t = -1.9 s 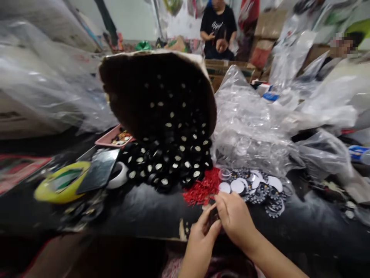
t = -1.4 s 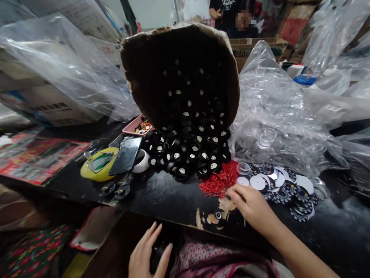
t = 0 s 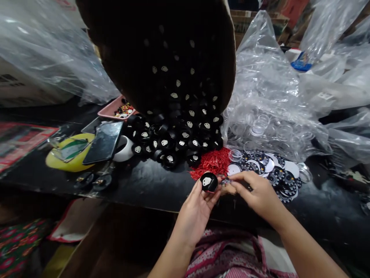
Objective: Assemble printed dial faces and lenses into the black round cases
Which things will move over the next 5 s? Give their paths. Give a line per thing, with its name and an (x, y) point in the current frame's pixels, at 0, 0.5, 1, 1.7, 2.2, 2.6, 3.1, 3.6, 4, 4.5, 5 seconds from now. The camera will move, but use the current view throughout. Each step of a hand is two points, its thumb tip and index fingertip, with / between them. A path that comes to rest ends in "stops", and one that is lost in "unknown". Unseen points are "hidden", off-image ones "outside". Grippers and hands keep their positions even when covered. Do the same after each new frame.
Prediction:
black round case: (209, 182) (206, 180) (206, 186) (219, 192) (221, 207) (184, 204) (195, 198) (207, 191) (209, 196) stops
printed dial face: (226, 182) (214, 191) (225, 186) (224, 193) (223, 209) (185, 204) (196, 199) (209, 191) (212, 197) (213, 196) (212, 192)
left hand: (203, 177)/(212, 176) (204, 180)/(199, 169) (199, 183)/(206, 180) (218, 197)/(219, 183) (224, 210)/(225, 197) (185, 204)/(183, 198) (193, 197)/(195, 188) (210, 195)/(209, 184) (211, 199)/(210, 189) (211, 200)/(212, 187) (209, 192)/(213, 184)
right hand: (237, 179)/(234, 179) (215, 189)/(216, 194) (227, 185)/(222, 173) (225, 189)/(228, 188) (227, 202)/(228, 199) (208, 196)/(208, 195) (211, 192)/(214, 197) (215, 194)/(217, 200) (217, 198)/(220, 208) (216, 199)/(221, 209) (217, 192)/(216, 198)

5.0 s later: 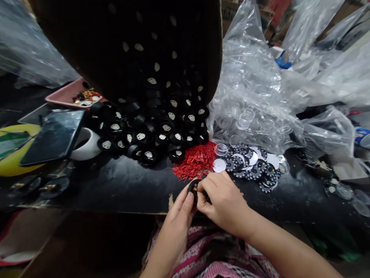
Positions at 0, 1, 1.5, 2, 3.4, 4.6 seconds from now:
black round case: (195, 190) (201, 191) (197, 201) hidden hidden hidden
black round case: hidden hidden hidden (150, 156) (199, 182) (188, 195)
printed dial face: hidden hidden hidden hidden (207, 182) (189, 195)
left hand: (193, 190)/(198, 180) (204, 187)/(204, 176) (201, 210)/(201, 194) (149, 166)/(143, 154) (192, 182)/(197, 175) (189, 193)/(189, 187)
right hand: (202, 188)/(201, 194) (205, 182)/(198, 178) (197, 183)/(203, 197) (189, 196)/(192, 204) (210, 178)/(210, 181) (211, 175)/(211, 177)

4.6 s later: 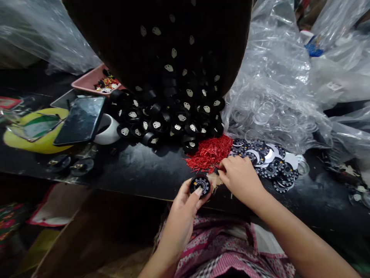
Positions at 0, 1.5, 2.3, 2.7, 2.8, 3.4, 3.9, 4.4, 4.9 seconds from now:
black round case: (200, 186) (210, 175) (210, 191) (212, 179) (214, 180) (220, 177) (219, 177) (219, 188) hidden
printed dial face: (201, 186) (212, 176) (213, 178) (214, 179) (217, 180) (222, 177) hidden hidden hidden
clear round lens: hidden hidden hidden hidden hidden hidden (220, 173) (220, 184) hidden
small red gauge needle: hidden (214, 180) hidden hidden hidden (221, 176) hidden hidden hidden
left hand: (201, 184)/(201, 178) (213, 180)/(211, 168) (211, 197)/(208, 178) (216, 184)/(214, 170) (217, 183)/(215, 169) (212, 172)/(215, 166) (219, 172)/(222, 167) (226, 193)/(225, 176) (144, 154)/(138, 143)
right hand: (222, 168)/(222, 171) (217, 179)/(218, 186) (216, 191)/(223, 204) (221, 182)/(218, 184) (220, 181)/(218, 184) (253, 140)/(246, 129) (228, 173)/(218, 165) (223, 168)/(223, 186) (201, 185)/(203, 195)

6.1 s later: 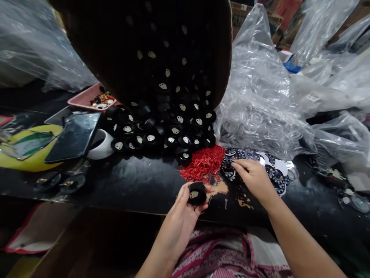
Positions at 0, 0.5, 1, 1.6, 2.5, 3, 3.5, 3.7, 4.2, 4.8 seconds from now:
black round case: (196, 194) (200, 189) (202, 184) (213, 188) (210, 198) (204, 205) (186, 199) (192, 193) (199, 188) (203, 191)
printed dial face: (230, 164) (223, 180) (225, 179) (217, 189) (211, 198) (206, 203) (187, 198) (193, 192) (200, 188) (206, 191)
left hand: (188, 183)/(197, 183) (186, 179)/(201, 175) (193, 177)/(203, 171) (212, 192)/(211, 177) (213, 201)/(215, 190) (205, 204)/(207, 190) (188, 195)/(190, 190) (192, 193)/(195, 187) (198, 189)/(196, 179) (206, 197)/(203, 189)
right hand: (233, 162)/(229, 164) (224, 174)/(225, 178) (229, 177)/(225, 168) (219, 185)/(223, 184) (217, 195)/(215, 195) (219, 200)/(219, 205) (208, 189)/(209, 192) (207, 191)/(208, 194) (209, 192)/(210, 199) (211, 195)/(213, 204)

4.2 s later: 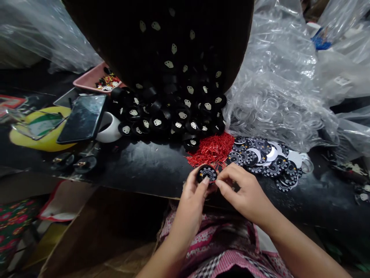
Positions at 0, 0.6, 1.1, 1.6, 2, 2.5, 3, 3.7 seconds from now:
black round case: (207, 175) (211, 178) (212, 184) (220, 159) (227, 155) (230, 156) (224, 149) (230, 163)
printed dial face: (208, 175) (214, 179) (220, 170) (225, 161) (228, 155) (231, 156) (225, 149) hidden
clear round lens: hidden hidden hidden hidden hidden (277, 129) (225, 148) (232, 161)
small red gauge needle: (216, 181) (217, 182) (221, 171) (225, 162) (228, 155) (230, 155) (224, 149) hidden
left hand: (206, 176)/(204, 166) (214, 184)/(212, 176) (211, 191)/(211, 177) (220, 161)/(220, 154) (226, 151)/(223, 150) (229, 152)/(232, 154) (222, 146)/(224, 146) (237, 167)/(235, 156)
right hand: (218, 180)/(218, 186) (220, 183)/(222, 191) (219, 185)/(221, 196) (226, 161)/(225, 164) (248, 140)/(245, 141) (268, 131)/(265, 128) (232, 158)/(230, 149) (232, 141)/(236, 159)

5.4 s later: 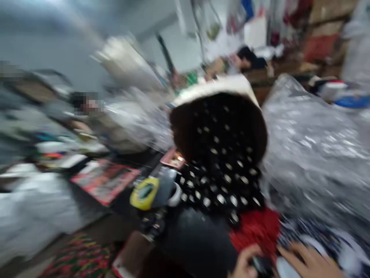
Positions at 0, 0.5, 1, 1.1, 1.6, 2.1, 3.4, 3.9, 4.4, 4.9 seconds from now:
black round case: (261, 266) (257, 241) (254, 225) (250, 228) (249, 228) (261, 232) (245, 236) (246, 228) (252, 232) (253, 240)
printed dial face: hidden hidden hidden hidden (264, 235) (276, 235) (246, 236) (247, 228) (255, 234) hidden

